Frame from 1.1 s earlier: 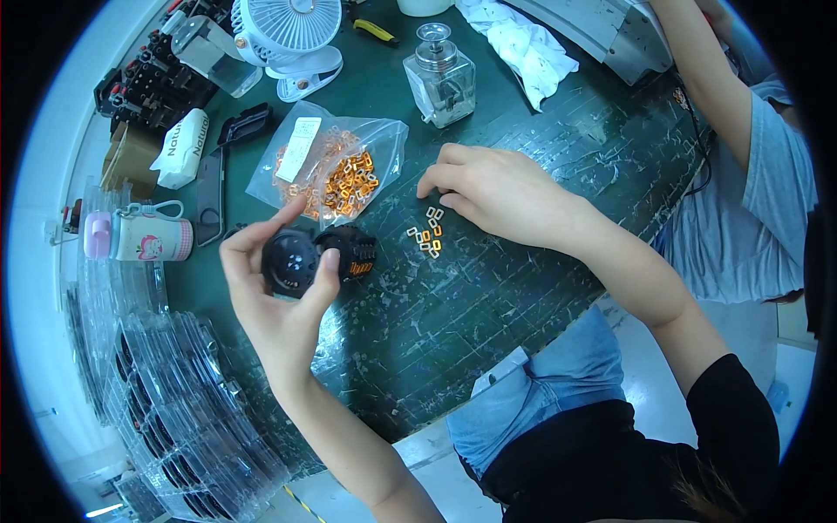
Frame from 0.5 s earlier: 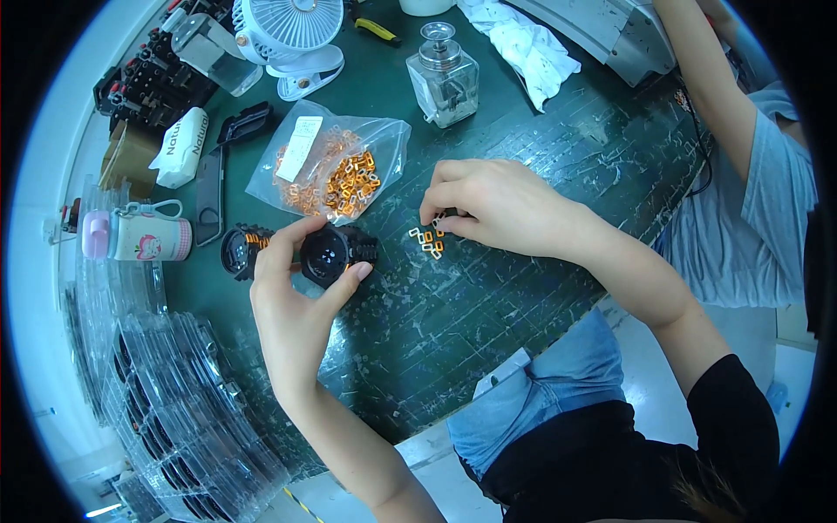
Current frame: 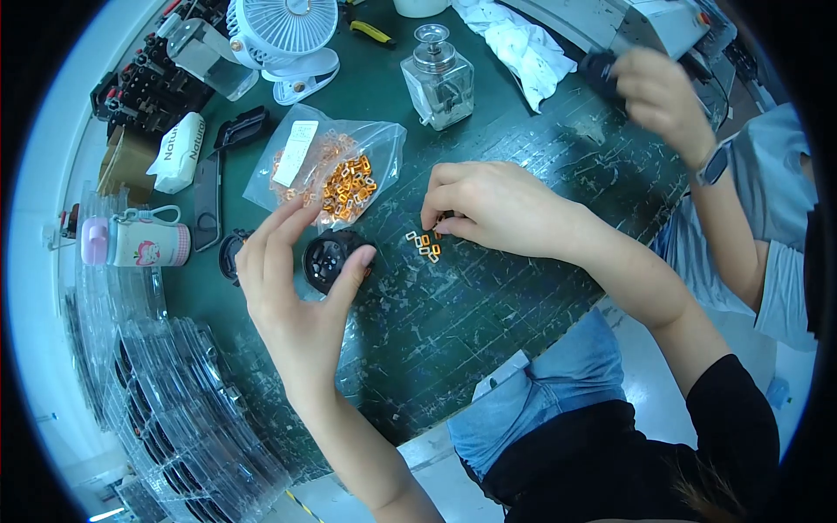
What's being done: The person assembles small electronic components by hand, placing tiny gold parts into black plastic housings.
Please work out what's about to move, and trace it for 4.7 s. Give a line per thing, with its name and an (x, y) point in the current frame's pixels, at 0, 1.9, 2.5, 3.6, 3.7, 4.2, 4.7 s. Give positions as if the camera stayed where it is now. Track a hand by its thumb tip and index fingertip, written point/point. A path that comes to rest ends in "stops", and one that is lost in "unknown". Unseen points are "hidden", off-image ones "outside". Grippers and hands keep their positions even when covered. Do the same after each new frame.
black round housing: (600, 73) (358, 259) (360, 261) (362, 264) (366, 261) (369, 261) (254, 260)
tiny gold part: hidden (390, 217) (393, 253) (390, 261) (396, 258) (380, 276) hidden
left hand: (359, 251)/(310, 209) (323, 226)/(325, 196) (336, 227)/(333, 202) (338, 230)/(322, 202) (342, 228)/(326, 200) (336, 224)/(352, 194) (277, 242)/(255, 208)
right hand: (447, 229)/(441, 222) (412, 226)/(388, 199) (411, 255)/(401, 238) (411, 267)/(406, 248) (413, 265)/(413, 246) (397, 284)/(365, 213) (402, 173)/(381, 165)

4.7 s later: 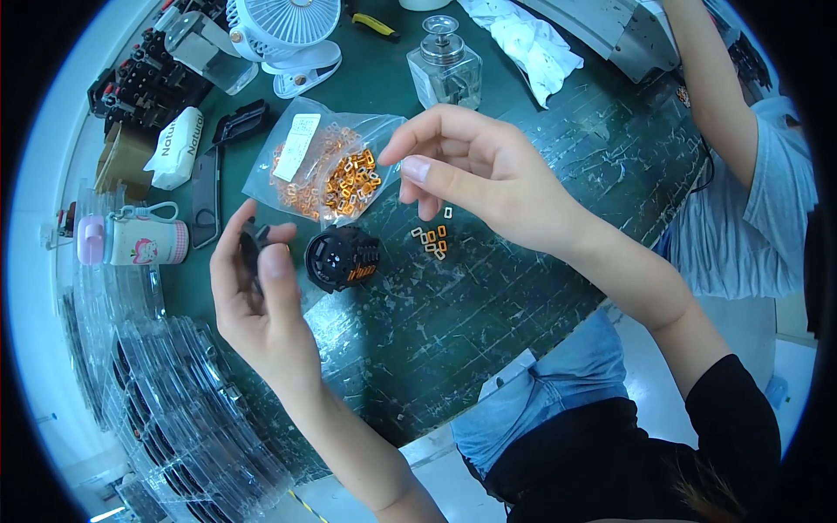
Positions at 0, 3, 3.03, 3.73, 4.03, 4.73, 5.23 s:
stack of black round housings: (344, 258) (344, 256) (343, 257) (224, 331) (229, 309) (239, 288) (246, 281)
left hand: (277, 240)/(254, 205) (364, 279)/(311, 198) (364, 279)/(311, 198) (262, 331)/(178, 283) (251, 306)/(191, 296) (269, 276)/(205, 269) (270, 263)/(214, 271)
right hand: (410, 168)/(387, 160) (407, 180)/(389, 178) (407, 180)/(389, 178) (403, 190)/(390, 186) stops

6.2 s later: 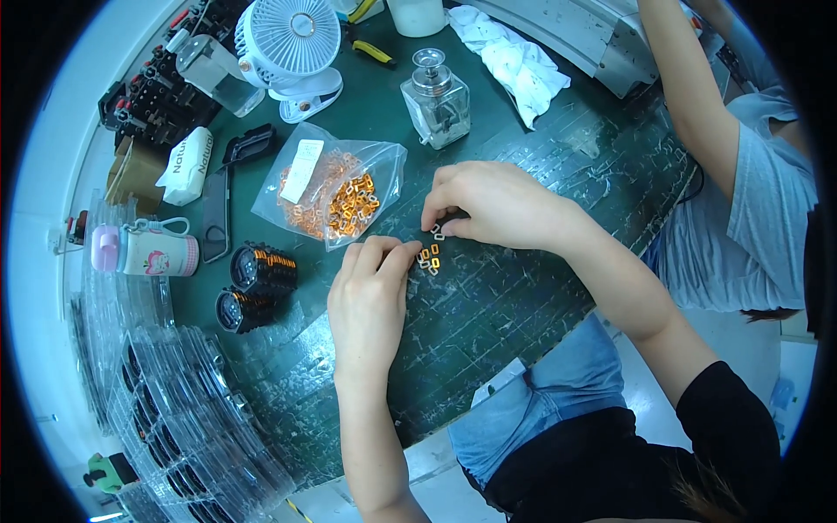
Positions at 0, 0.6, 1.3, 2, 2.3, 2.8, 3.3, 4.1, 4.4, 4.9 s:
black round housing: hidden hidden hidden (574, 173) (574, 173) (509, 191) (340, 255) (368, 273) stops
tiny gold part: hidden hidden hidden hidden hidden hidden (382, 206) (384, 254) (386, 263) (384, 267)
left hand: (408, 266)/(411, 249) (429, 273)/(419, 259) (438, 259)/(436, 246) (399, 258)/(397, 248) (392, 262)/(389, 251) (427, 246)/(407, 227) (313, 236)/(316, 234) (337, 231)/(346, 235) (344, 231)/(348, 235) (348, 233)/(351, 237)
right hand: (453, 227)/(442, 222) (443, 238)/(439, 234) (451, 236)/(452, 226) (438, 235)/(433, 223) (556, 248)/(554, 237) (533, 232)/(525, 214) (400, 212)/(389, 193) (396, 254)/(386, 243) (397, 264)/(386, 251) (394, 271)/(389, 254)

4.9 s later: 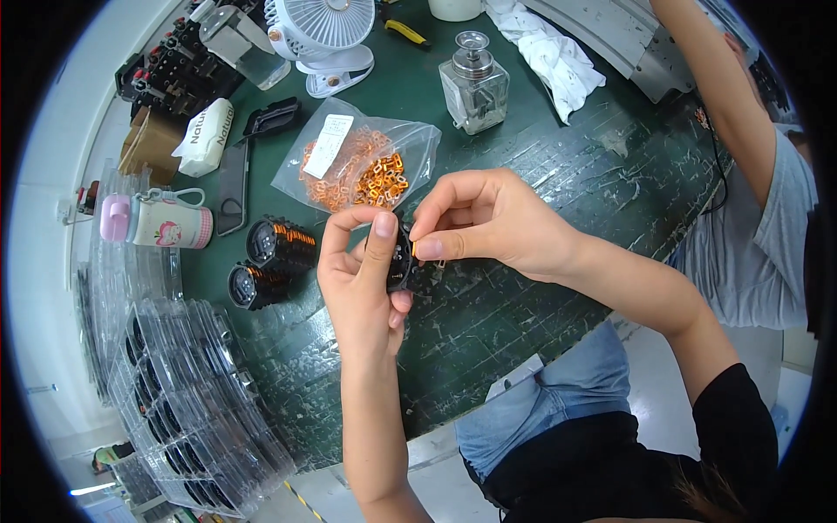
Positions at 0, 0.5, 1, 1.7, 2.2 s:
black round housing: (394, 255) (388, 256) (380, 235) (350, 240) (385, 246)
left hand: (378, 211)/(378, 215) (385, 216)/(366, 219) (404, 214)/(388, 210) (382, 217)/(357, 205) (419, 241)/(375, 225)
right hand: (425, 253)/(420, 235) (425, 256)/(423, 233) (422, 237)/(416, 222) (464, 231)/(458, 218) (464, 250)/(464, 235)

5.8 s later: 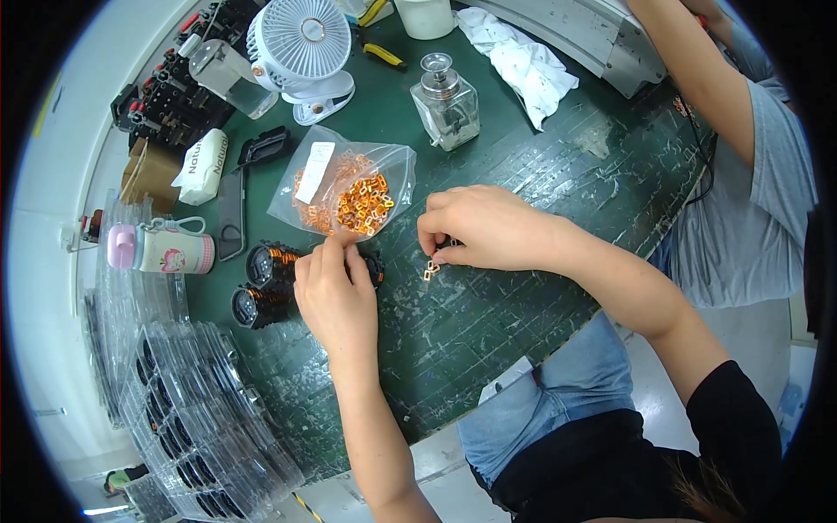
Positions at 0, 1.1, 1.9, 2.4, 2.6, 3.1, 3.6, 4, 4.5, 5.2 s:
black round housing: hidden hidden hidden (587, 169) (587, 169) (587, 169) (579, 176) (410, 216) (352, 253) (364, 258)
tiny gold part: hidden hidden hidden hidden hidden hidden hidden hidden (378, 223) (379, 253)
left hand: (354, 247)/(350, 241) (345, 253)/(347, 245) (347, 252)/(350, 246) (349, 249)/(335, 256) (349, 249)/(340, 265) (351, 243)/(343, 257) (394, 238)/(357, 210) (393, 220)/(382, 219) (334, 231)/(340, 223) (339, 232)/(346, 222)

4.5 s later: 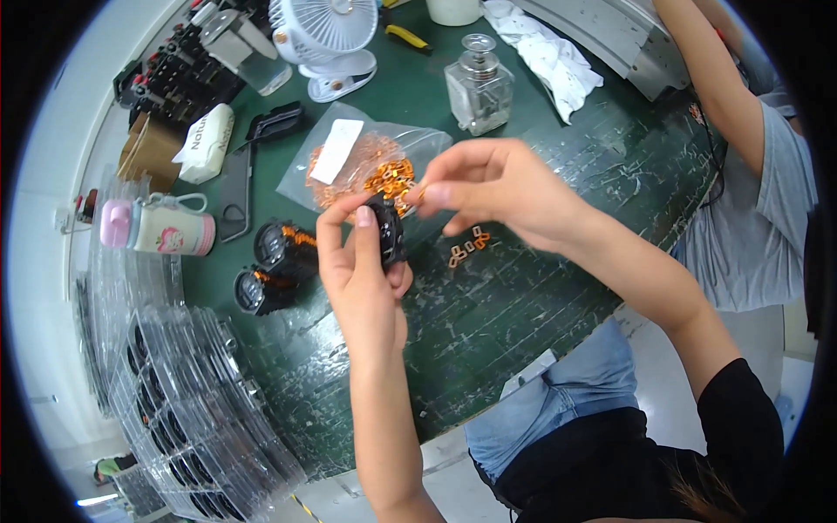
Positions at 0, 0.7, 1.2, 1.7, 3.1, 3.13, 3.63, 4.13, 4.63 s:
black round housing: (383, 231) (398, 237) (396, 240) (393, 241) (365, 254) (364, 254) (373, 259) (381, 263) hidden
black round housing: hidden hidden hidden hidden (606, 146) (606, 146) (606, 146) (595, 140) (387, 202)
tiny gold part: (413, 200) (416, 233) (419, 241) (420, 242) hidden hidden hidden hidden hidden
left hand: (362, 207)/(367, 199) (369, 208)/(375, 198) (369, 209)/(371, 199) (373, 211)/(370, 198) (392, 251)/(355, 214) (393, 250)/(354, 214) (404, 257)/(360, 225) (349, 221)/(336, 216) (385, 207)/(372, 208)
right hand: (434, 191)/(425, 187) (430, 234)/(415, 221) (431, 244)/(427, 228) (432, 248)/(436, 213) (464, 264)/(460, 253) (464, 264)/(461, 254) (502, 206)/(496, 198) (608, 163)/(614, 153) (443, 214)/(429, 200)

